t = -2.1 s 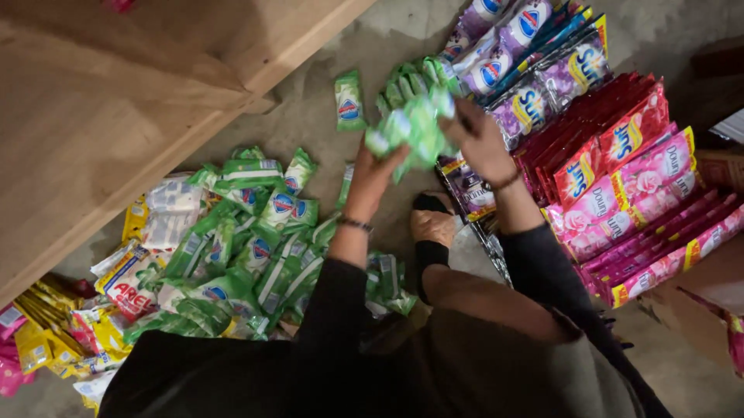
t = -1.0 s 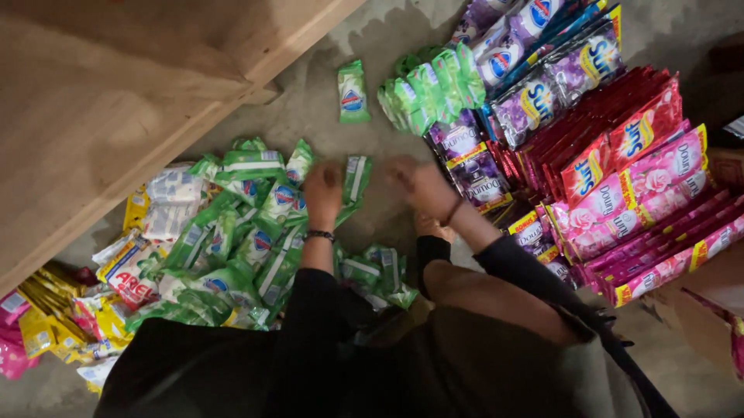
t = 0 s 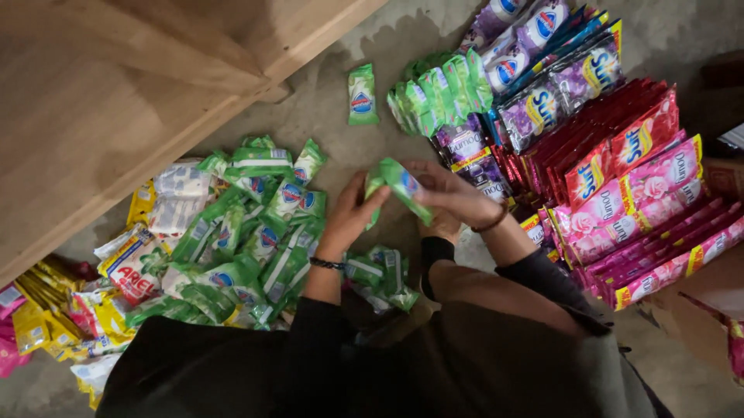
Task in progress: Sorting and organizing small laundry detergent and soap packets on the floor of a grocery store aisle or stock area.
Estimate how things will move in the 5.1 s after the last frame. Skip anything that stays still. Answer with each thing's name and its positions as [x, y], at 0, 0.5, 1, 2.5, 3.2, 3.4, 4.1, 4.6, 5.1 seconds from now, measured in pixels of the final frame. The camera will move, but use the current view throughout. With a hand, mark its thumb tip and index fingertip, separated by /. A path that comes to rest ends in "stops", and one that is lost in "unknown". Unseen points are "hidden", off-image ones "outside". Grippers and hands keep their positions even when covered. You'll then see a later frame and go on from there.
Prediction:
short green soap packet strip: [395, 188] [418, 184] [428, 172] [408, 162] stops
long green soap packet strip: hidden hidden hidden [292, 201] outside outside [117, 389] [111, 352] [53, 375]
left hand: [391, 196]/[386, 180] [412, 183]/[412, 186] [424, 186]/[413, 173] [294, 212]/[279, 201] outside outside [30, 358]/[138, 289] [98, 392]/[58, 329] outside
right hand: [419, 190]/[402, 171] [425, 189]/[426, 173] [433, 186]/[440, 162] [368, 204]/[362, 189] [184, 346]/[148, 290] [117, 379]/[91, 348] outside/[72, 391] [205, 314]/[182, 275] [298, 311]/[276, 279]

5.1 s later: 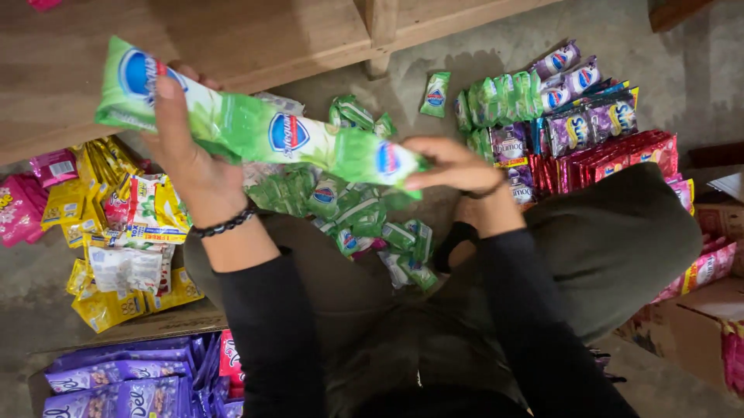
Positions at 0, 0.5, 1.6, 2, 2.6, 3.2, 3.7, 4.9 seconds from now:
long green soap packet strip: [267, 128] [384, 125] [348, 146] [419, 148] [413, 192] [441, 166] [429, 173] [429, 173]
green soap packet strip: hidden hidden hidden hidden [340, 175] [340, 175] [335, 170] [401, 137]
left hand: [181, 90]/[177, 75] [373, 130]/[368, 96] [221, 139]/[241, 98] [346, 160]/[359, 127] [394, 188]/[400, 189] [422, 189]/[410, 171] [340, 197]/[324, 180] [372, 195]/[366, 159]
right hand: [407, 188]/[391, 166] [416, 119]/[419, 103] [453, 189]/[443, 158] [446, 145]/[445, 119] [429, 182]/[424, 186] [450, 186]/[455, 170] [390, 184]/[388, 175] [419, 155]/[444, 103]

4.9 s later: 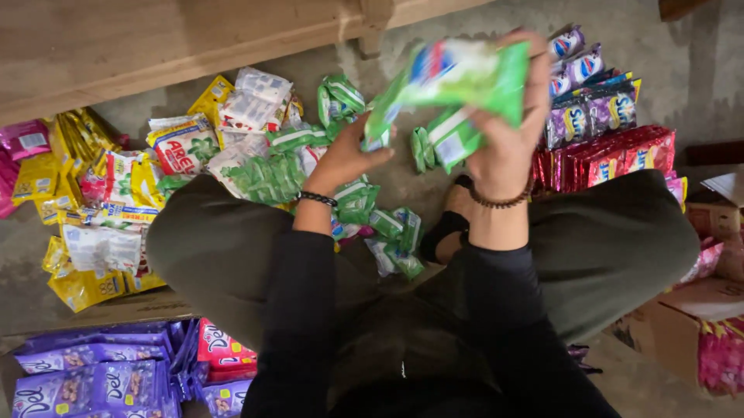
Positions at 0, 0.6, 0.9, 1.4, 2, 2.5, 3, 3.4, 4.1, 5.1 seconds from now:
long green soap packet strip: [428, 146] [428, 146] [428, 146] [428, 146] [428, 146] [428, 146] [456, 134] [467, 139] stops
green soap packet strip: [448, 87] [406, 142] [407, 133] [470, 144] [482, 136] [480, 137] [477, 138] [486, 140] stops
green soap packet strip: hidden hidden hidden [356, 141] [356, 141] [356, 141] [356, 141] [360, 135] [367, 124] [393, 135]
left hand: [393, 155]/[388, 117] [360, 118]/[374, 103] [392, 130]/[395, 121] [455, 150]/[456, 146] [468, 157]/[453, 133] [473, 164]/[456, 133] [431, 167]/[416, 153] [374, 131]/[345, 120] [362, 124]/[357, 112] [286, 102]/[319, 82]
right hand: [461, 110]/[497, 51] [411, 170]/[419, 96] [420, 106]/[419, 99] [465, 151]/[471, 141] [491, 151]/[501, 136] [487, 154]/[498, 145] [477, 150]/[502, 135] [482, 127]/[495, 111] [416, 133]/[416, 122] [431, 155]/[427, 130]

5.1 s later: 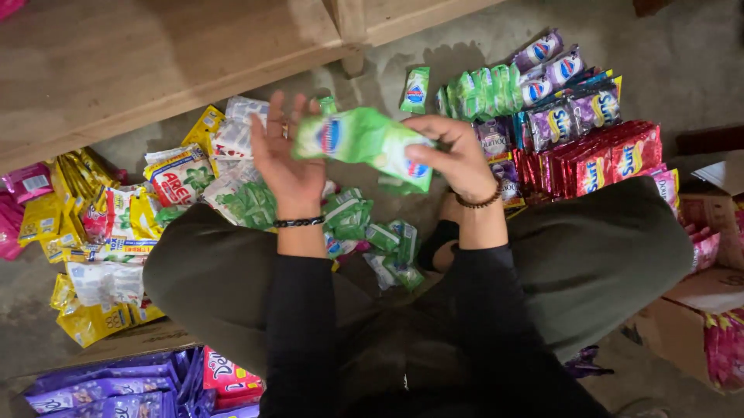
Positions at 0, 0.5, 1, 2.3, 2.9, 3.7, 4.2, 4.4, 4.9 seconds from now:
green soap packet strip: [366, 142] [354, 135] [310, 144] [413, 155] [418, 158] stops
green soap packet strip: hidden hidden hidden [322, 219] [322, 219] [333, 195] [343, 174] [331, 137] [432, 153]
left hand: [262, 120]/[293, 99] [372, 143]/[364, 116] [295, 128]/[304, 106] [412, 164]/[412, 157] [418, 172]/[397, 156] [340, 190]/[332, 185] [352, 166]/[331, 137] [329, 126]/[300, 106] [438, 174]/[429, 161]
right hand: [404, 157]/[399, 134] [381, 133]/[388, 121] [367, 195]/[357, 163] [436, 160]/[438, 151] [438, 174]/[479, 144] [390, 171]/[391, 159] [351, 221]/[344, 183] [357, 188]/[352, 170] [443, 160]/[443, 149]

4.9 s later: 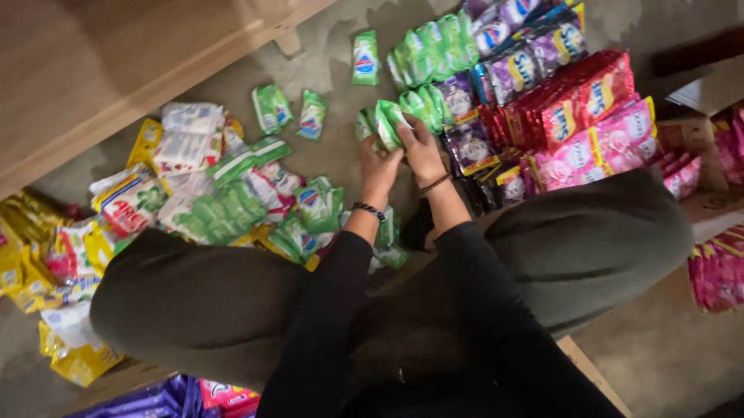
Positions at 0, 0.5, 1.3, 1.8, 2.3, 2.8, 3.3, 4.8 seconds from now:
green soap packet strip: [389, 123] [438, 107] [429, 105] [422, 113] [421, 114] [420, 114] [413, 116] [413, 116]
green soap packet strip: [317, 203] [317, 203] [317, 203] [317, 203] [317, 203] [317, 203] [307, 213] [376, 122]
green soap packet strip: hidden hidden hidden hidden hidden [352, 229] [352, 229] [331, 221]
left hand: [399, 145]/[388, 132] [441, 131]/[422, 106] [427, 119]/[417, 110] [422, 121]/[421, 119] [424, 122]/[416, 119] [419, 126]/[413, 121] [285, 188]/[276, 188] [313, 167]/[307, 172]
right hand: [402, 129]/[401, 115] [448, 109]/[445, 96] [433, 120]/[444, 107] [422, 123]/[440, 110] [420, 124]/[439, 106] [417, 124]/[442, 105] [332, 192]/[334, 185] [346, 186]/[341, 175]

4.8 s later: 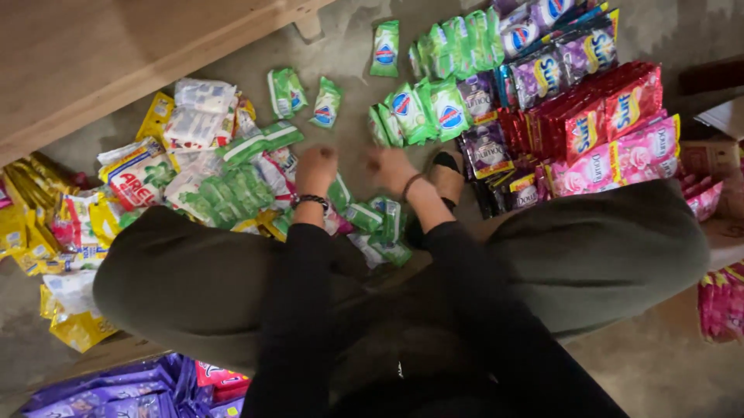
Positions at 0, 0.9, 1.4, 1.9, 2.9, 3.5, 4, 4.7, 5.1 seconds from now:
green soap packet strip: [409, 113] [409, 113] [409, 113] [409, 113] [409, 113] [427, 113] stops
green soap packet strip: [349, 204] [356, 136] [367, 127] [386, 114] [397, 115] [388, 119] [390, 119] [391, 120] [392, 127]
left hand: [336, 148]/[329, 152] [316, 117]/[356, 118] [381, 132]/[371, 121] [397, 120]/[378, 108] [403, 126]/[381, 108] [397, 127]/[359, 113] [400, 125]/[358, 110] [404, 127]/[366, 112] [375, 127]/[359, 110]
right hand: [369, 171]/[365, 159] [376, 130]/[366, 117] [409, 129]/[430, 98] [410, 132]/[433, 97] [416, 121]/[459, 85] [423, 128]/[469, 94] [421, 123]/[473, 94] [416, 133]/[459, 94] [421, 141]/[430, 108]

